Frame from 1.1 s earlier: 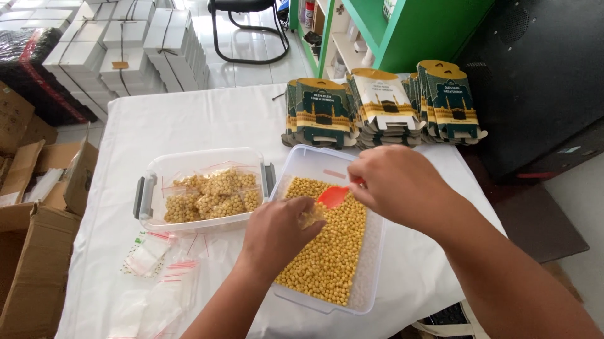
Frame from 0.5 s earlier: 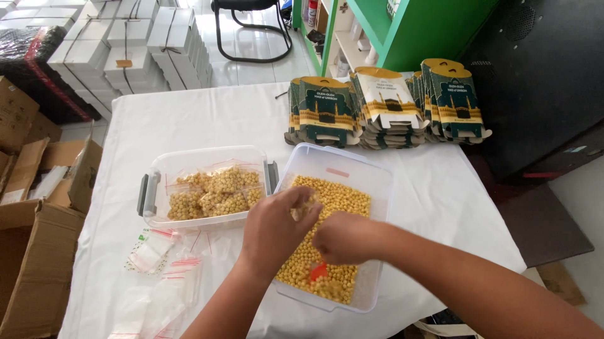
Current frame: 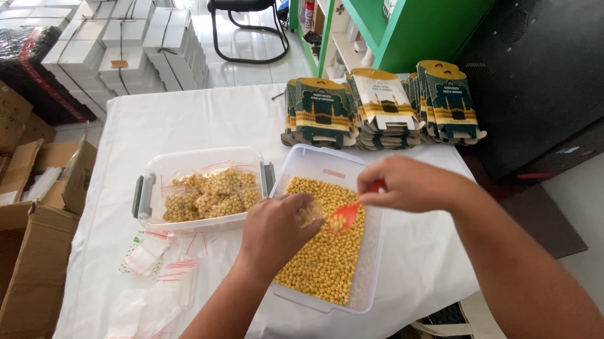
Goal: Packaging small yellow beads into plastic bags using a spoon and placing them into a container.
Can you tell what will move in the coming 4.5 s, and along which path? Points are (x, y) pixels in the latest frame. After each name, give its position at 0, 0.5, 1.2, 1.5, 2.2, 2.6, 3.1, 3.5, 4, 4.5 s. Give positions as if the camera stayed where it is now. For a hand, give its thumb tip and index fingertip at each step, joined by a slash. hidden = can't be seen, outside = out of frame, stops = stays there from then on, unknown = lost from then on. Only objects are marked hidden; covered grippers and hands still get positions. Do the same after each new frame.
red plastic spoon: (346, 215) (336, 181) (324, 270) (344, 223) (332, 226) (311, 260) stops
small clear zip bag of yellow beads: (308, 215) (307, 211) (303, 207) (307, 212) (305, 207) (305, 202) (307, 198) (309, 200) (310, 210) (310, 210)
left hand: (320, 223)/(311, 201) (319, 217)/(310, 200) (319, 212)/(312, 193) (319, 219)/(313, 197) (320, 209)/(309, 195) (318, 205)/(303, 193) (299, 194)/(301, 191) (300, 195)/(301, 195) (304, 201)/(304, 198) (307, 200)/(308, 203)
right hand: (358, 196)/(361, 204) (358, 175)/(367, 184) (336, 258)/(339, 257) (356, 209)/(354, 214) (348, 214)/(357, 215) (300, 210)/(315, 224) (317, 192)/(315, 196) (319, 192)/(316, 196) (315, 198)/(317, 202) (310, 198)/(312, 204)

